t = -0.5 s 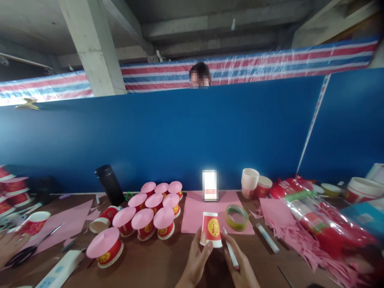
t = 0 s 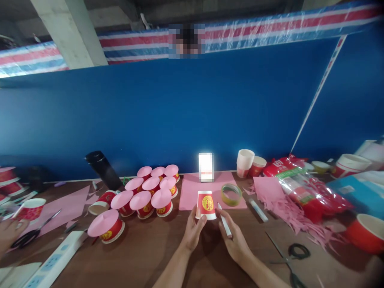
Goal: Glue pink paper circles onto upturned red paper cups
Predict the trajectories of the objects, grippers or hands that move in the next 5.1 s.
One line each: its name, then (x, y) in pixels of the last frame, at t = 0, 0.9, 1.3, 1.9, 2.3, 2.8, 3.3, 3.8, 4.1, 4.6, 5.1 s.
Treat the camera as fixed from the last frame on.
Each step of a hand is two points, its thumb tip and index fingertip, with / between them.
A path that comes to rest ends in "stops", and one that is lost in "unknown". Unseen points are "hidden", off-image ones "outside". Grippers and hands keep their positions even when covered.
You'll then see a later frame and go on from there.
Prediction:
white glue tube: (225, 224) (225, 223) (226, 223) (224, 224) (225, 224) (233, 231) (232, 235) (227, 239) stops
left hand: (204, 215)/(202, 201) (207, 215)/(200, 199) (192, 208)/(198, 201) (189, 206)/(199, 200) (191, 207)/(201, 205) (191, 208)/(201, 204) (198, 210)/(204, 206) (197, 210)/(205, 206) (197, 208)/(202, 204) (200, 210)/(203, 207) (202, 212)/(204, 209)
right hand: (221, 224)/(218, 208) (221, 223)/(219, 207) (221, 221)/(219, 206) (220, 223)/(217, 207) (221, 224)/(219, 208) (229, 233)/(222, 221) (226, 232)/(221, 217) (222, 237)/(215, 222) (226, 239)/(219, 226) (224, 238)/(220, 232) (224, 238)/(219, 232)

